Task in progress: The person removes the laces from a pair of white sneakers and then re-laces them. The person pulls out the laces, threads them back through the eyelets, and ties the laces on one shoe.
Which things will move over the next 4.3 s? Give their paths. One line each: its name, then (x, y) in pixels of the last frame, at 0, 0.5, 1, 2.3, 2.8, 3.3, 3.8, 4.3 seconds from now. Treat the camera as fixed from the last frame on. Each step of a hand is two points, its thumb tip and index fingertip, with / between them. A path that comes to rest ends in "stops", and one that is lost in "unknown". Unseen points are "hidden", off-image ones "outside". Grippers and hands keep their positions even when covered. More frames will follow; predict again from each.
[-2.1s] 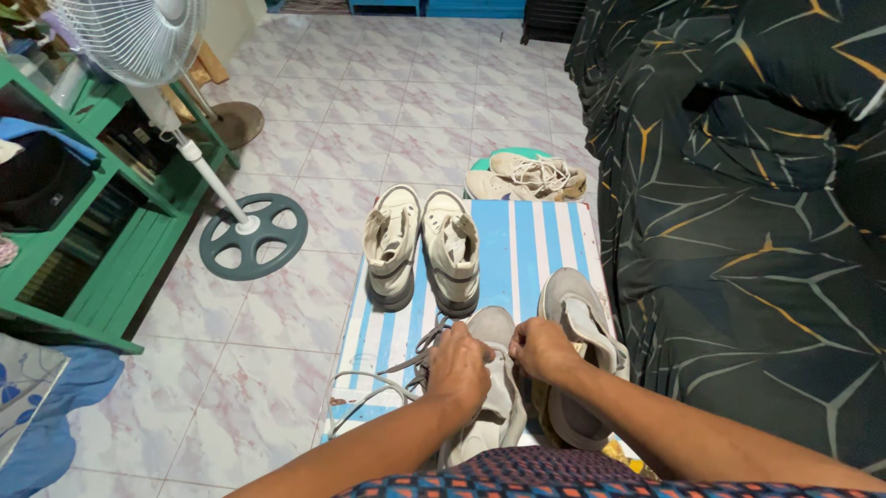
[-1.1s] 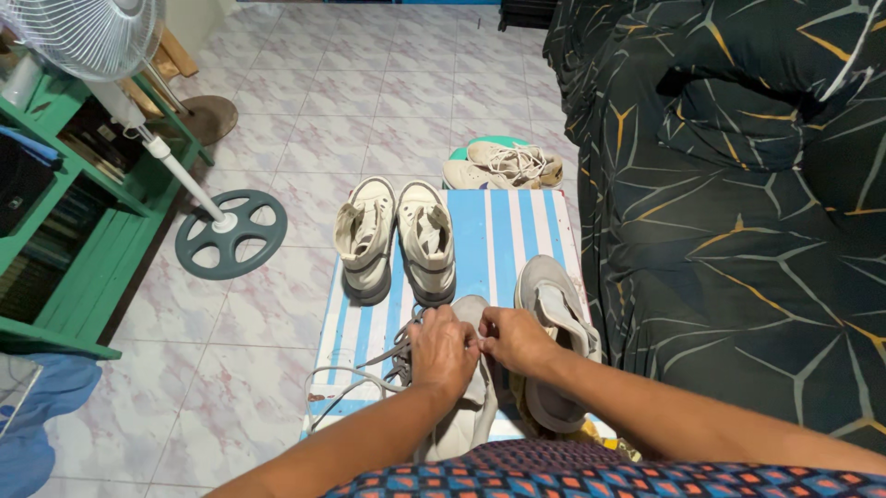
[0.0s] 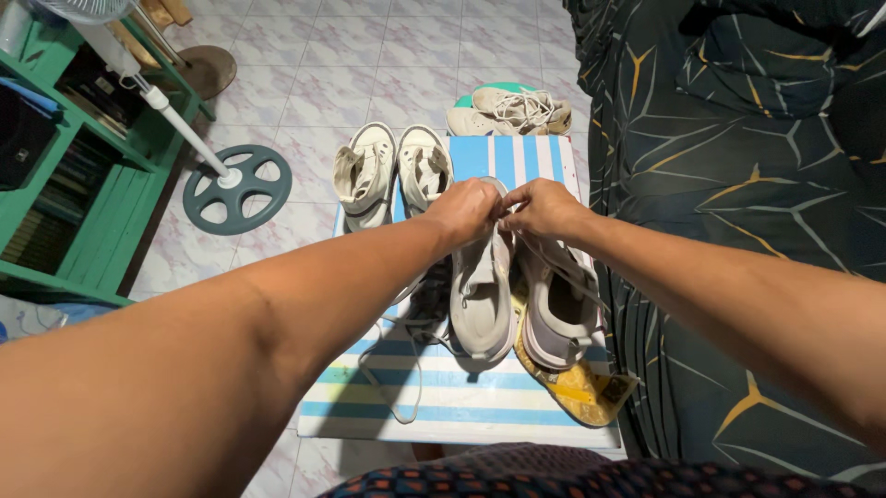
light grey sneaker: (482, 274) (485, 256) (481, 228) (487, 208) (460, 253) (468, 253) (473, 252) (478, 151)
light grey flat shoelace: (500, 221) (502, 201) (501, 181) hidden hidden (489, 205) (483, 204) (533, 101)
left hand: (492, 220)/(491, 218) (495, 204)/(495, 199) (486, 170)/(487, 166) (483, 131)/(476, 128) (468, 186)/(459, 186) (471, 246)/(438, 187) (476, 221)/(429, 193) (496, 101)/(428, 83)
right hand: (503, 228)/(499, 216) (492, 213)/(509, 207) (502, 188)/(512, 187) (506, 160)/(513, 151) (478, 207)/(475, 186) (487, 197)/(489, 206) (489, 199)/(488, 199) (501, 36)/(500, 37)

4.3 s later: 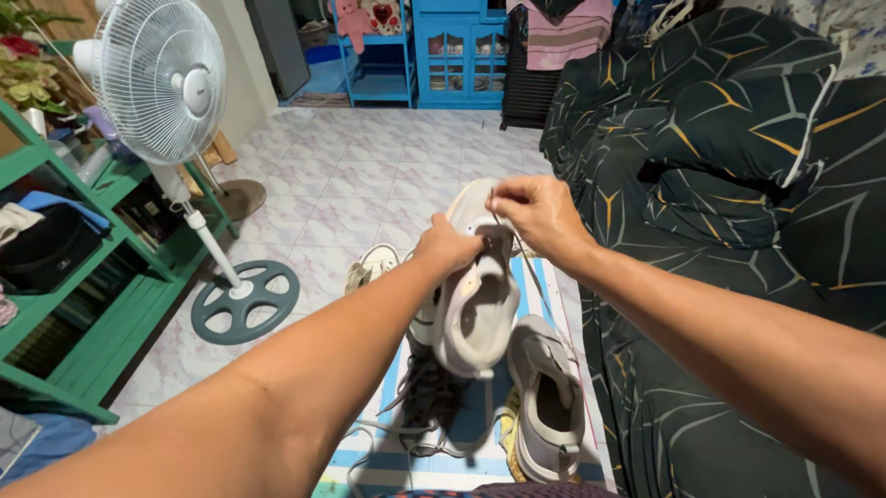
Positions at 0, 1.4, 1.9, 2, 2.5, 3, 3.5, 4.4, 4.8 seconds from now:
light grey sneaker: (476, 281) (484, 298) (482, 299) (483, 298) (445, 341) (426, 367) (407, 381) (459, 381) (456, 395)
light grey flat shoelace: (518, 246) (486, 263) (479, 263) (478, 259) (460, 313) (430, 326) (436, 326) (397, 258) (438, 336)
left hand: (490, 242)/(436, 225) (484, 274)/(426, 236) (488, 287)/(427, 237) (488, 286)/(428, 238) (462, 332)/(424, 257) (420, 315)/(403, 319) (404, 312)/(403, 313) (277, 92)/(264, 85) (287, 183)/(289, 176)
right hand: (492, 202)/(491, 201) (492, 263)/(489, 259) (487, 266)/(477, 265) (485, 262)/(477, 262) (462, 297)/(460, 309) (437, 332)/(434, 339) (441, 298)/(462, 259) (482, 294)/(485, 267) (483, 310)/(485, 285)

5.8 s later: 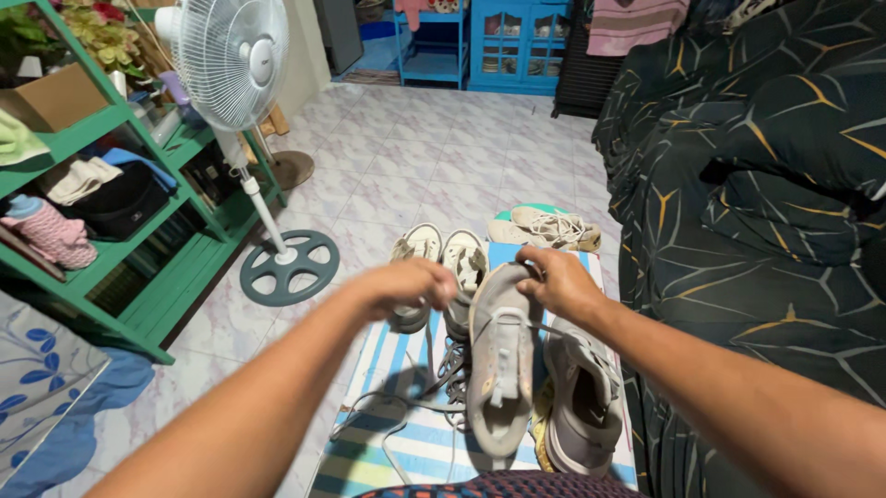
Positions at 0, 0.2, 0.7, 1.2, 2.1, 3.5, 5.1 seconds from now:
light grey flat shoelace: (498, 315) (482, 306) (501, 319) (512, 234) (574, 192) (571, 208) (601, 176)
left hand: (440, 300)/(444, 299) (436, 269)/(425, 274) (469, 242)/(463, 256) (516, 136)/(506, 157) (514, 81)/(518, 84) (564, 110)/(587, 110) (543, 270)/(546, 278)
right hand: (519, 287)/(519, 260) (520, 283)/(518, 257) (545, 287)/(539, 283) (593, 136)/(581, 136) (597, 122)/(589, 125) (573, 181)/(585, 221) outside

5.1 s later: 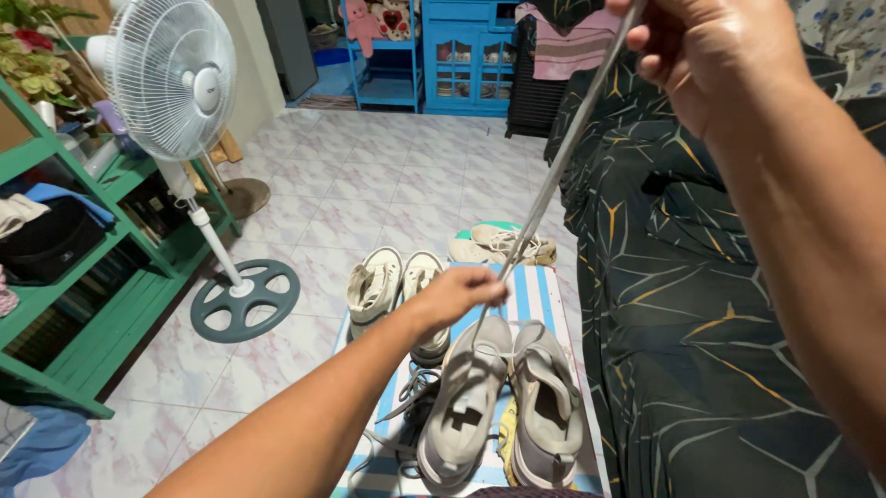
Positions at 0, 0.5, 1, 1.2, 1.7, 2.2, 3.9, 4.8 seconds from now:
light grey flat shoelace: (543, 201) (535, 192) (540, 191) (524, 298) (452, 353) (458, 329) (540, 202) (533, 202)
left hand: (499, 291)/(502, 298) (461, 372)/(461, 355) (458, 349)/(461, 350) (444, 336)/(449, 344) (450, 329)/(454, 343) (451, 307)/(456, 318) (492, 358)/(491, 354) (479, 348)/(481, 342)

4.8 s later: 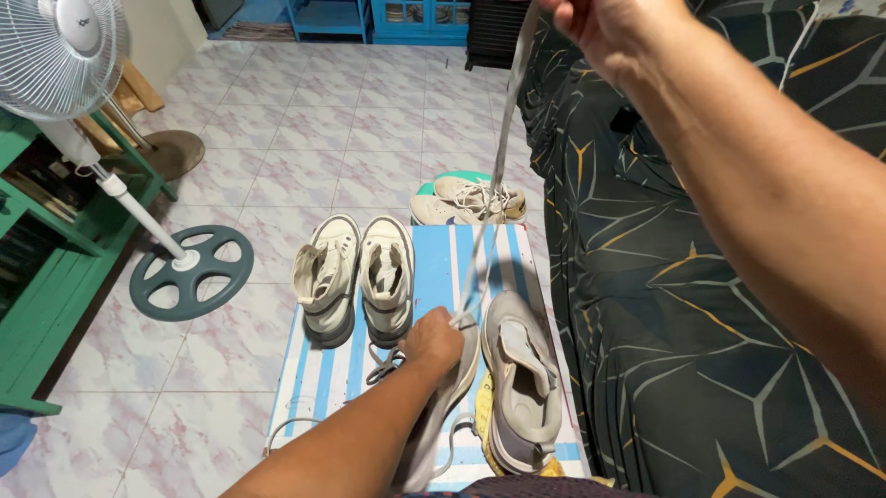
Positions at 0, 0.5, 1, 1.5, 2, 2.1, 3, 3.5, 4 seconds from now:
light grey flat shoelace: (500, 166) (499, 221) (475, 250) (464, 251) (458, 256) (457, 257) (439, 185) (480, 235) (451, 250)
left hand: (446, 331)/(448, 323) (489, 176)/(497, 142) (469, 125)/(491, 147) (459, 129)/(481, 159) (454, 150)/(476, 171) (454, 150)/(476, 172) (454, 176)/(458, 191) (471, 92)/(482, 85) (453, 137)/(460, 169)

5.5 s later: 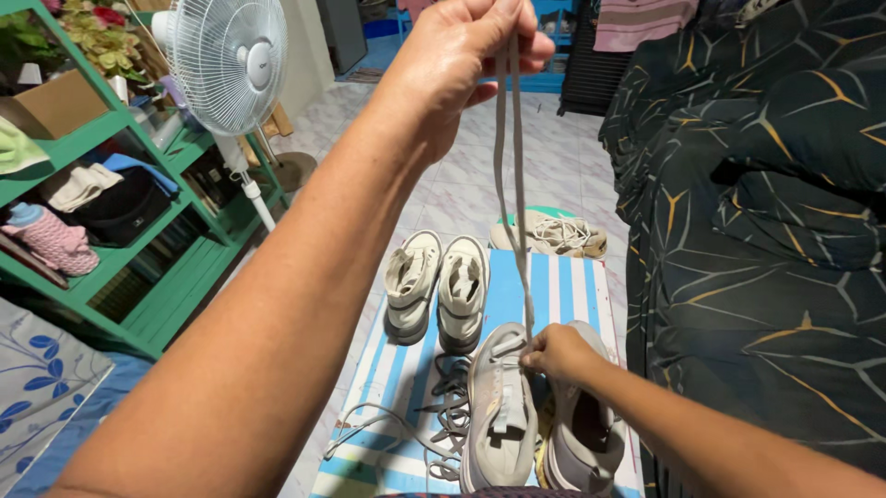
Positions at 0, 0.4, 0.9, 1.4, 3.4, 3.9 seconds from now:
light grey flat shoelace: (514, 194) (472, 228) (506, 347) (513, 348) hidden hidden
left hand: outside/(527, 35) (485, 108)/(492, 131) (531, 426)/(519, 440) (523, 424)/(514, 430) unknown
right hand: (529, 363)/(524, 357) (522, 347)/(521, 356) (527, 347)/(524, 356) (537, 337)/(532, 345) (494, 335)/(488, 336) (505, 316)/(501, 321)

